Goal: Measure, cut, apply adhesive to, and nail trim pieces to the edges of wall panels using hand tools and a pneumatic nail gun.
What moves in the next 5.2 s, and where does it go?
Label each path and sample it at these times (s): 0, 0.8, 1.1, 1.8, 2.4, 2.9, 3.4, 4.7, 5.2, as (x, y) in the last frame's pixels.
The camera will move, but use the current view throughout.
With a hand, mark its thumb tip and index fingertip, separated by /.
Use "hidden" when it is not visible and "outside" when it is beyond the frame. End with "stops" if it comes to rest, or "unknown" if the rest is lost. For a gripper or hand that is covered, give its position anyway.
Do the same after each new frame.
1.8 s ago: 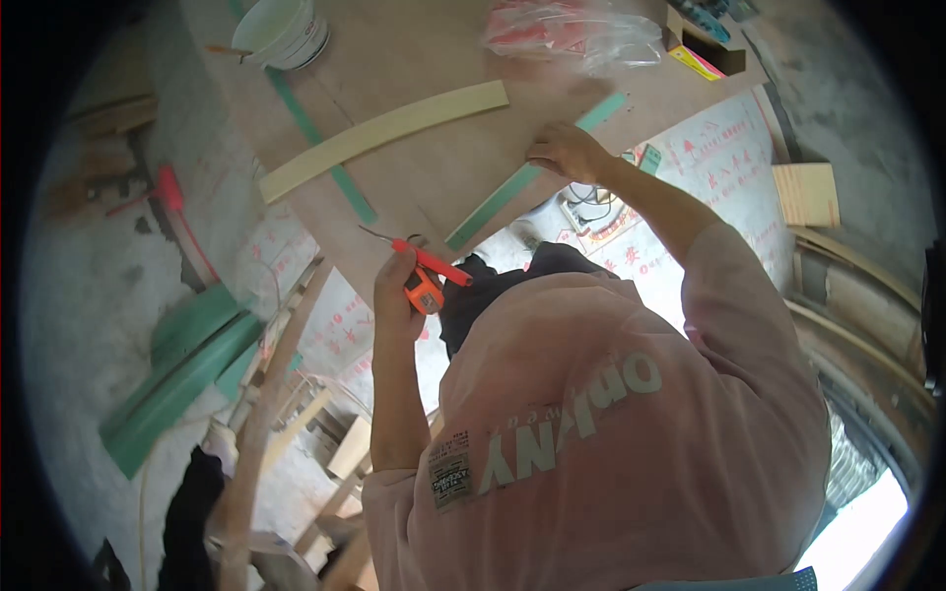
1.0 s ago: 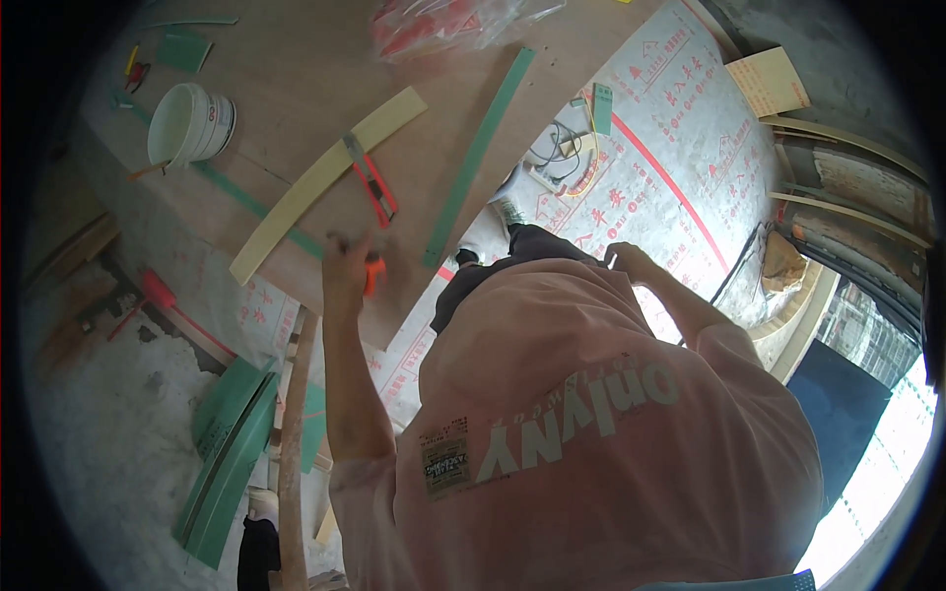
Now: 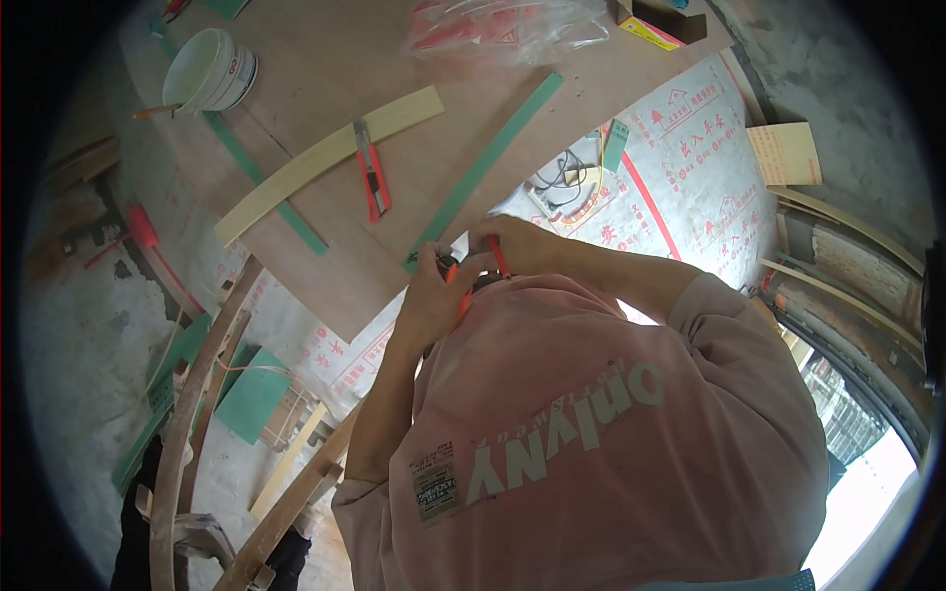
orange tape measure: (455, 287) (401, 310) (402, 311) (407, 308) (406, 305) (399, 309) (397, 308) (376, 263) (362, 259)
red pencil: (500, 257) (581, 76) (568, 87) (568, 89) (621, 77) (601, 94) (595, 95) (564, 245) hidden
left hand: (474, 262)/(451, 260) (410, 283)/(412, 295) (411, 277)/(415, 287) (414, 276)/(414, 279) (414, 282)/(411, 281) (405, 279)/(406, 288) (402, 280)/(404, 287) (384, 252)/(364, 227) (348, 179)/(314, 153)
right hand: (476, 263)/(480, 258) (564, 78)/(566, 75) (552, 87)/(554, 83) (550, 89)/(554, 86) (587, 63)/(572, 67) (564, 89)/(562, 88) (561, 91)/(560, 89) (572, 259)/(578, 256) (574, 277)/(574, 276)

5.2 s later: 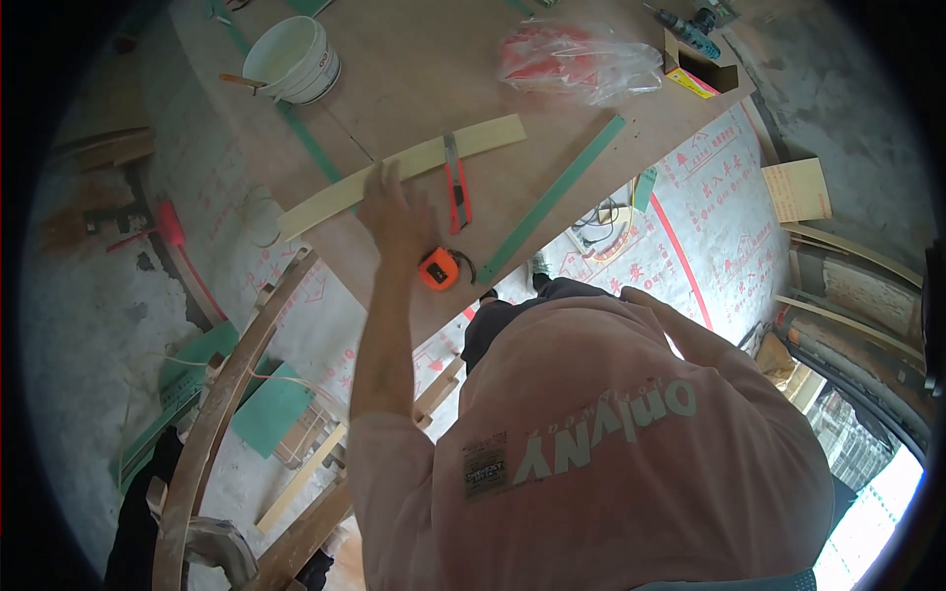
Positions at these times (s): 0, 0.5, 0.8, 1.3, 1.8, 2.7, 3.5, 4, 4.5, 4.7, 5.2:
red utility knife: (457, 185) (442, 186) (416, 182) (598, 175) (577, 183) (587, 166) (608, 140) (611, 137) (613, 138) (613, 138) (623, 140)
pale wooden slat: (399, 167) (359, 172) (355, 216) (494, 232) (522, 219) (531, 216) (531, 228) (543, 216) stops
left hand: (426, 192)/(395, 163) (376, 187)/(361, 157) (376, 232)/(351, 206) (505, 255)/(482, 226) (522, 246)/(506, 215) (521, 246)/(508, 215) (512, 267)/(501, 232) (596, 188)/(570, 158) stops
right hand: (616, 305)/(615, 304) (460, 218)/(456, 190) (430, 200)/(434, 171) (583, 178)/(578, 156) (563, 192)/(558, 177) (574, 182)/(569, 169) (590, 170)/(591, 150) (588, 169)/(595, 152) (590, 167)/(595, 152) (590, 168)/(595, 152) (601, 172)/(606, 147)

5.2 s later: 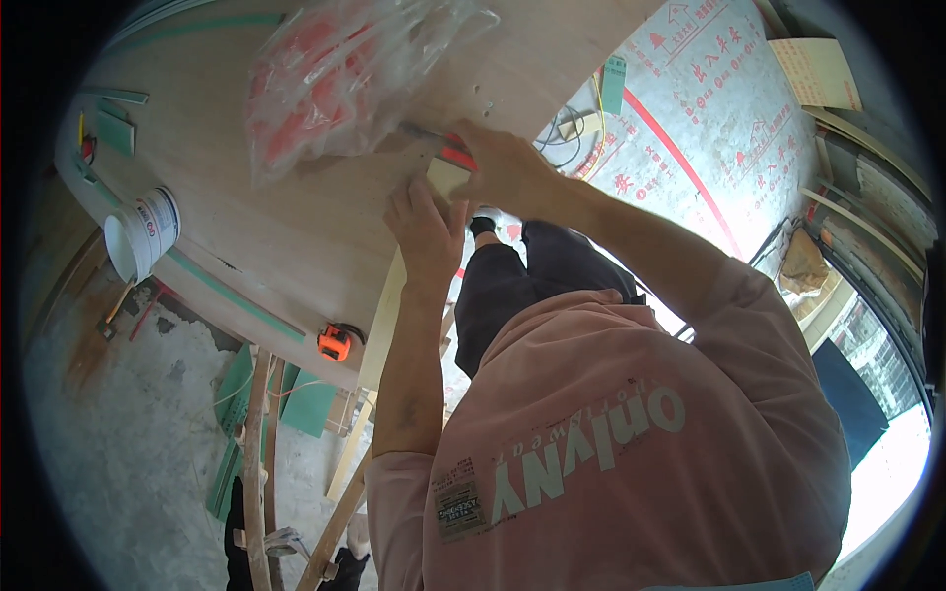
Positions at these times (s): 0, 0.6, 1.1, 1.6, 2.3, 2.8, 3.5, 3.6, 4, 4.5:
red utility knife: (452, 149) (487, 167) (478, 173) (481, 175) (483, 166) (488, 174) (468, 133) (476, 135) (542, 145) (562, 175)
green trim strip: (450, 151) (450, 151) (450, 151) (450, 151) (450, 151) (450, 151) (450, 151) (450, 151) (406, 309) (428, 270)
pale wooden slat: (399, 269) (399, 271) (399, 270) (400, 272) (399, 274) (394, 274) (326, 292) (307, 265) (312, 244) (312, 244)
left hand: (464, 198)/(422, 172) (467, 194)/(423, 173) (468, 193)/(423, 172) (468, 193)/(425, 172) (468, 193)/(425, 172) (472, 198)/(431, 171) (418, 226)/(387, 189) (390, 208)/(361, 171) (494, 211)/(481, 188) (486, 182)/(481, 165)
right hand: (456, 184)/(459, 137) (516, 189)/(505, 159) (515, 207)/(499, 171) (516, 213)/(502, 179) (516, 195)/(508, 165) (517, 198)/(510, 172) (482, 154)/(465, 122) (482, 158)/(465, 123) (526, 186)/(527, 163) (548, 180)/(558, 155)

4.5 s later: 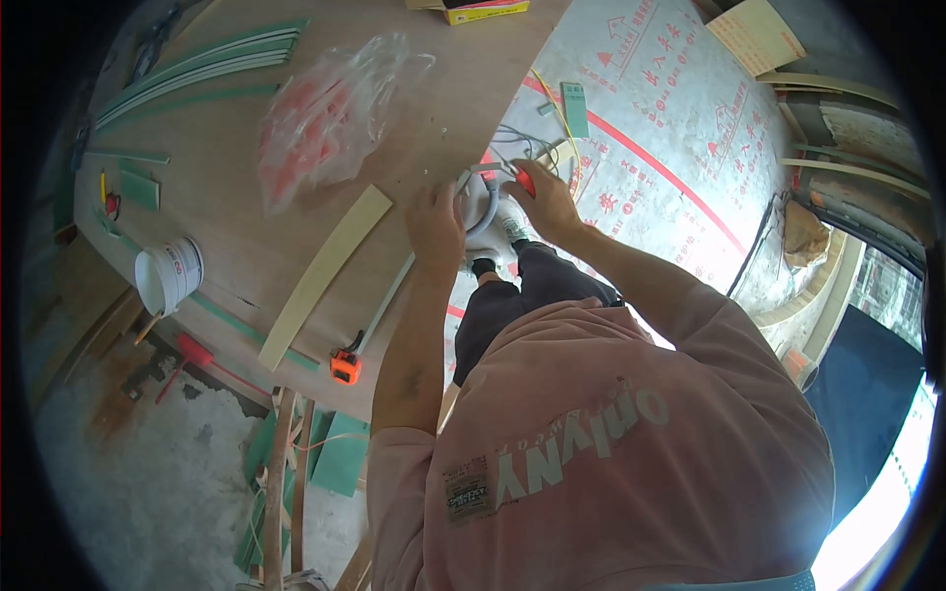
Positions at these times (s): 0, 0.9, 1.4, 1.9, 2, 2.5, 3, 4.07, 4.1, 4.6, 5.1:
red utility knife: (520, 177) (501, 192) (503, 190) (537, 182) (532, 186) (517, 180) (494, 176) (395, 258) (391, 258) (384, 241) (384, 241)
green trim strip: (409, 263) (407, 262) (402, 266) (403, 276) (402, 275) (405, 261) (404, 266) (340, 362) (343, 366) (317, 391) (258, 296)
clear plastic bag with red contents: (333, 118) (333, 118) (333, 118) (333, 118) (333, 118) (333, 118) (333, 118) (333, 118) (333, 118) (317, 126) (274, 164)
left hand: (460, 199)/(452, 185) (455, 200)/(448, 186) (451, 199)/(445, 185) (443, 216)/(428, 199) (445, 217)/(426, 205) (458, 190)/(431, 180) (448, 188)/(429, 189) (352, 328)/(338, 309) (351, 334)/(341, 315) (326, 357)/(321, 352) (256, 247)/(252, 232)
right hand: (508, 183)/(513, 161) (497, 205)/(503, 193) (494, 203)/(501, 192) (513, 193)/(520, 185) (504, 196)/(510, 186) (496, 189)/(505, 179) (483, 192)/(492, 182) (427, 235)/(404, 232) (418, 236)/(397, 235) (388, 70)/(397, 62) (317, 274)/(295, 265)

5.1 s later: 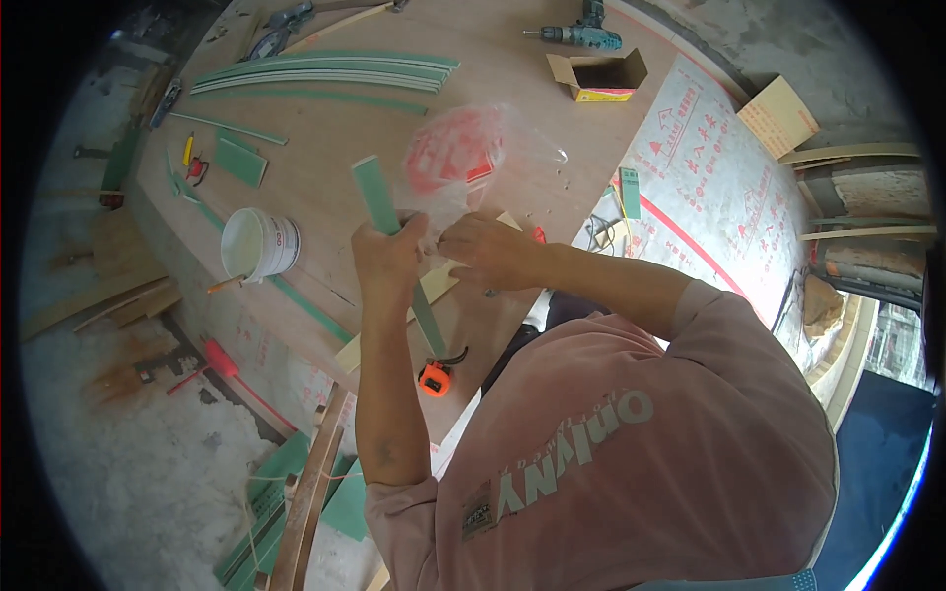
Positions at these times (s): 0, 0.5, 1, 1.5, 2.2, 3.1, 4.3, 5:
green trim strip: (406, 266) (395, 274) (388, 249) (382, 268) (426, 244) (427, 256) (547, 201) (545, 236)
clear plastic bag with red contents: (458, 160) (460, 156) (463, 155) (465, 151) (465, 158) (483, 155) (471, 144) (568, 117)
left hand: (425, 220)/(411, 211) (404, 224)/(372, 209) (395, 196)/(363, 185) (395, 221)/(363, 207) (450, 204)/(426, 186) (449, 218)/(422, 199) (575, 171)/(562, 165) (575, 230)/(546, 188)
right hand: (459, 267)/(439, 254) (493, 159)/(494, 156) (470, 139)/(445, 146) (472, 125)/(454, 128) (491, 134)/(492, 133) (458, 149)/(450, 156) (471, 178)/(463, 142) (587, 106)/(583, 97)

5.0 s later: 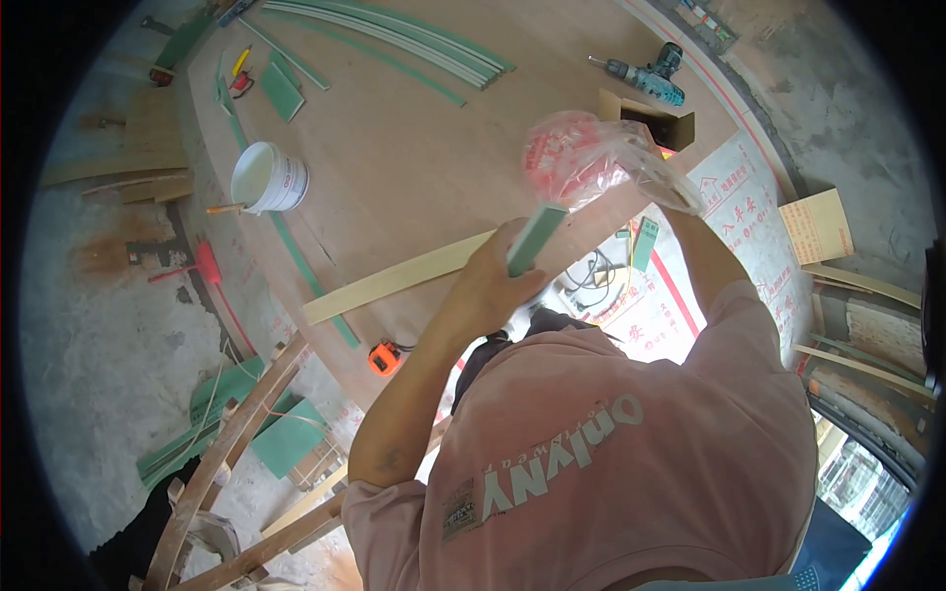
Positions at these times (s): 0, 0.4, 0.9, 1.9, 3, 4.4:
green trim strip: (514, 270) (378, 339) (352, 366) (355, 359) (343, 352) (281, 330)
clear plastic bag with red contents: (588, 158) (587, 161) (352, 277) stops
white glue bucket: (269, 179) (269, 179) (269, 179) (396, 179) (379, 190) (379, 190)
wooden-handled brush: (226, 208) (226, 208) (226, 208) (226, 208) (366, 188) (390, 162)
left hand: (545, 274)/(534, 224) (393, 301)/(385, 282) (364, 367)/(371, 364) (348, 377)/(379, 374) (332, 359)/(348, 355) (260, 312)/(264, 320)
right hand: (621, 149)/(621, 139) (674, 185)/(670, 159) (337, 163)/(350, 159) (429, 154)/(434, 150) (362, 188)/(370, 183) (412, 132)/(410, 139)

